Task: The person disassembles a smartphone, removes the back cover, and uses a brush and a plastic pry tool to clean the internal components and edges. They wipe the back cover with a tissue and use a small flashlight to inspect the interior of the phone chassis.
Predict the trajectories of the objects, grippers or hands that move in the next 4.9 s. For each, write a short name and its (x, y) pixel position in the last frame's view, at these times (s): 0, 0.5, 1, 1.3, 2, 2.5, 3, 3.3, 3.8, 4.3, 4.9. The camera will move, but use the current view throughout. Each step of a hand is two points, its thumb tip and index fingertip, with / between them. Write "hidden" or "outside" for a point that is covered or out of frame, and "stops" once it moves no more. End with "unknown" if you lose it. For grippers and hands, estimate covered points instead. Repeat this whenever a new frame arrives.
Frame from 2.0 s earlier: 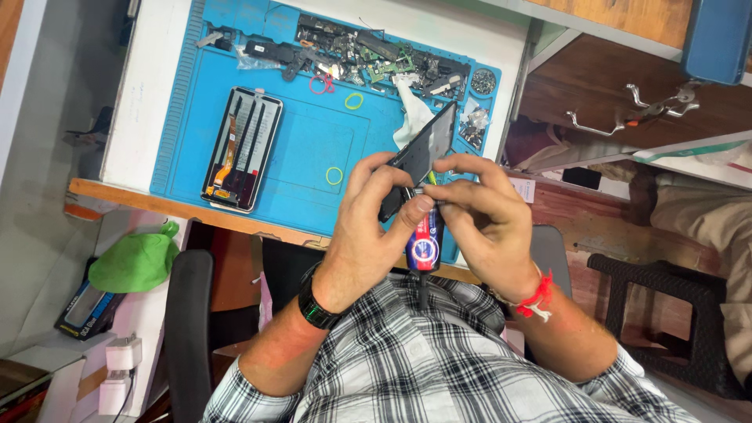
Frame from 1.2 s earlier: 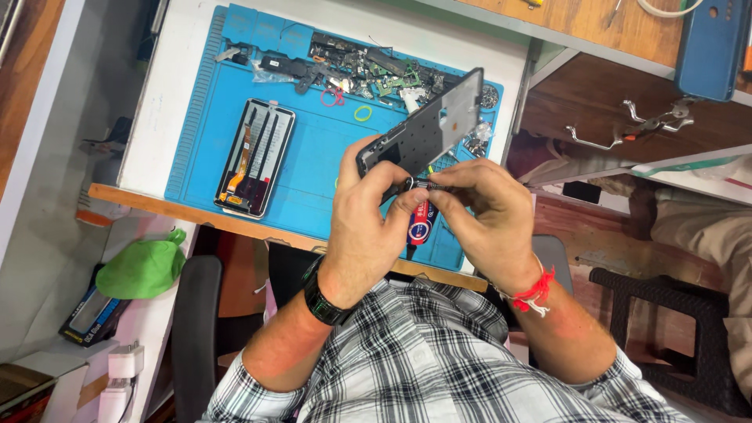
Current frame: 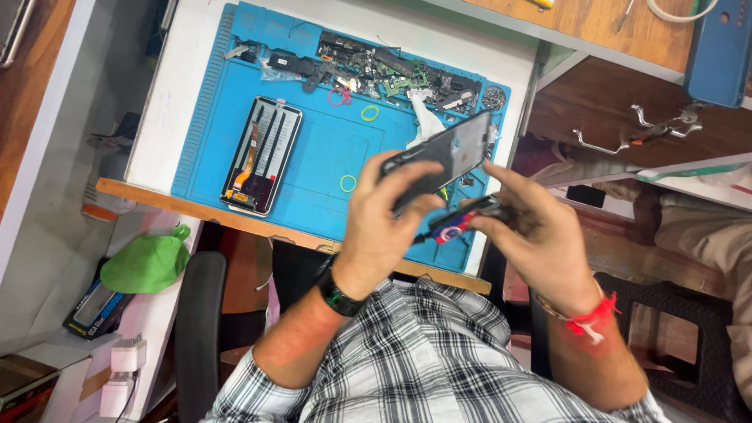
smartphone chassis frame: (441, 156) (391, 175) (398, 178) (401, 151) (368, 121) (347, 116) (423, 186) (425, 192) stops
red and blue glue tube: (463, 220) (487, 200) (461, 193) (450, 182) (461, 181) (464, 183) (463, 223) (432, 226) (423, 229) (424, 235) (425, 236)
small black nozzle cap: (419, 239) (438, 193) (401, 193) (387, 176) hidden hidden (322, 190) stops
left hand: (440, 198)/(427, 161) (306, 179)/(346, 144) (312, 163)/(362, 171) (357, 176)/(378, 167) (359, 152)/(362, 142) (366, 164)/(354, 143) (344, 169)/(387, 168) (354, 169)/(393, 173) (359, 170)/(394, 174) stops
right hand: (475, 220)/(484, 171) (496, 204)/(482, 181) (467, 195)/(457, 175) (453, 187)/(440, 153) (457, 185)/(445, 158) (476, 178)/(451, 164) (457, 234)/(446, 207) (432, 234)/(413, 210) (419, 242)/(402, 216) (423, 242)/(403, 221) (426, 242)/(403, 220)

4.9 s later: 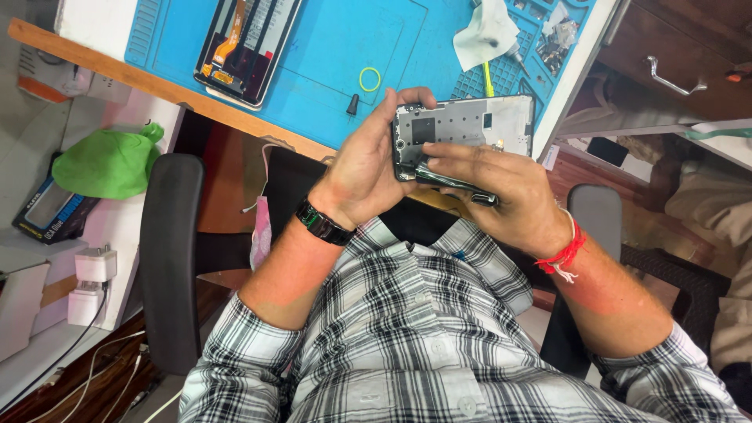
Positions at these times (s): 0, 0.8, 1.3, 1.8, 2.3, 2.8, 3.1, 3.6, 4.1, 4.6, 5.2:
smartphone chassis frame: (463, 135) (463, 133) (465, 138) (466, 138) (464, 151) (413, 126) (416, 139) (421, 145) stops
red and blue glue tube: (455, 184) (453, 184) (458, 193) (485, 180) (556, 130) (497, 173) (533, 182) (452, 126) (438, 123) stops
left hand: (385, 88)/(429, 107) (384, 87)/(429, 104) (386, 87)/(431, 104) (385, 85)/(433, 105) (379, 84)/(440, 101) (318, 89)/(395, 32) (345, 72)/(411, 37) (356, 77)/(424, 53) (359, 76)/(429, 51) (364, 75)/(432, 56) (363, 77)/(431, 57)
right hand: (451, 190)/(432, 161) (453, 193)/(433, 165) (447, 205)/(433, 178) (475, 190)/(464, 160) (550, 138)/(546, 105) (505, 182)/(499, 151) (526, 192)/(529, 153) (434, 130)/(443, 90) (418, 125)/(428, 84) (425, 122)/(431, 85) (423, 126)/(429, 95)

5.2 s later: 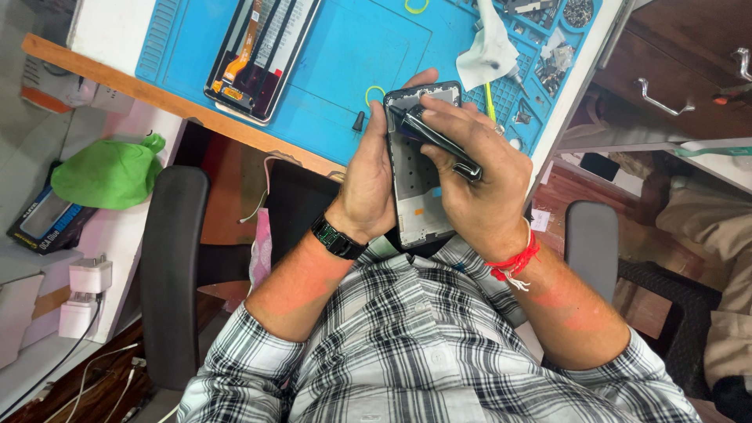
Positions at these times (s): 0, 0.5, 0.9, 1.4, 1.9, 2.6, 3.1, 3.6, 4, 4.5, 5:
red and blue glue tube: (441, 145) (439, 155) (439, 166) (443, 164) (443, 165) (445, 166) (446, 169) (447, 177) (446, 187) (446, 198) (446, 213)
right hand: (424, 144)/(431, 115) (424, 153)/(429, 125) (428, 166)/(429, 138) (430, 164)/(433, 135) (431, 166)/(434, 137) (432, 167)/(435, 137) (433, 171)/(435, 141) (435, 176)/(436, 149) (432, 186)/(434, 161) (432, 197)/(432, 172) (433, 210)/(432, 187)

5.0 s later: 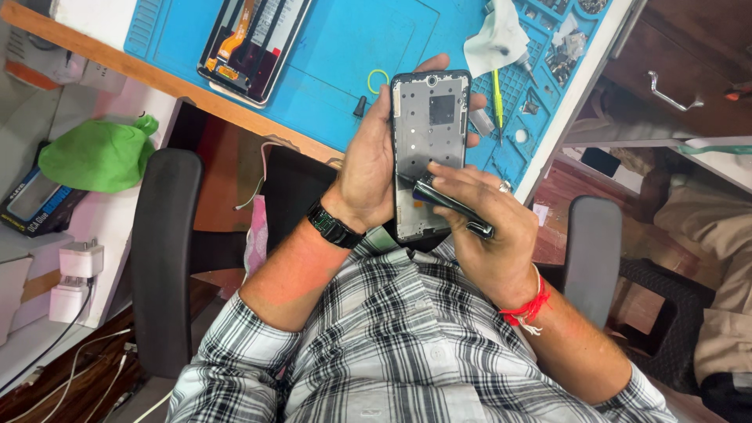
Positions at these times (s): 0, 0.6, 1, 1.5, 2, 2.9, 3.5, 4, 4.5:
smartphone chassis frame: (429, 155) (428, 153) (427, 151) (427, 148) (429, 148) (432, 150) (435, 162) (439, 173) (437, 173)
red and blue glue tube: (451, 207) (450, 228) (449, 238) (449, 252) (452, 259) (456, 261) (482, 233) (431, 236) (427, 239)
left hand: (379, 78)/(447, 59) (379, 78)/(444, 56) (375, 78)/(442, 55) (376, 72)/(443, 51) (380, 72)/(446, 51) (383, 71)/(447, 54) (429, 76)/(486, 94) (457, 95)/(497, 119) (456, 94)/(502, 119)
right hand: (438, 203)/(439, 180) (438, 227)/(438, 203) (438, 237)/(437, 216) (441, 250)/(437, 228) (441, 255)/(437, 236) (442, 262)/(439, 245) (463, 241)/(460, 214) (422, 242)/(411, 220) (417, 246)/(405, 224)

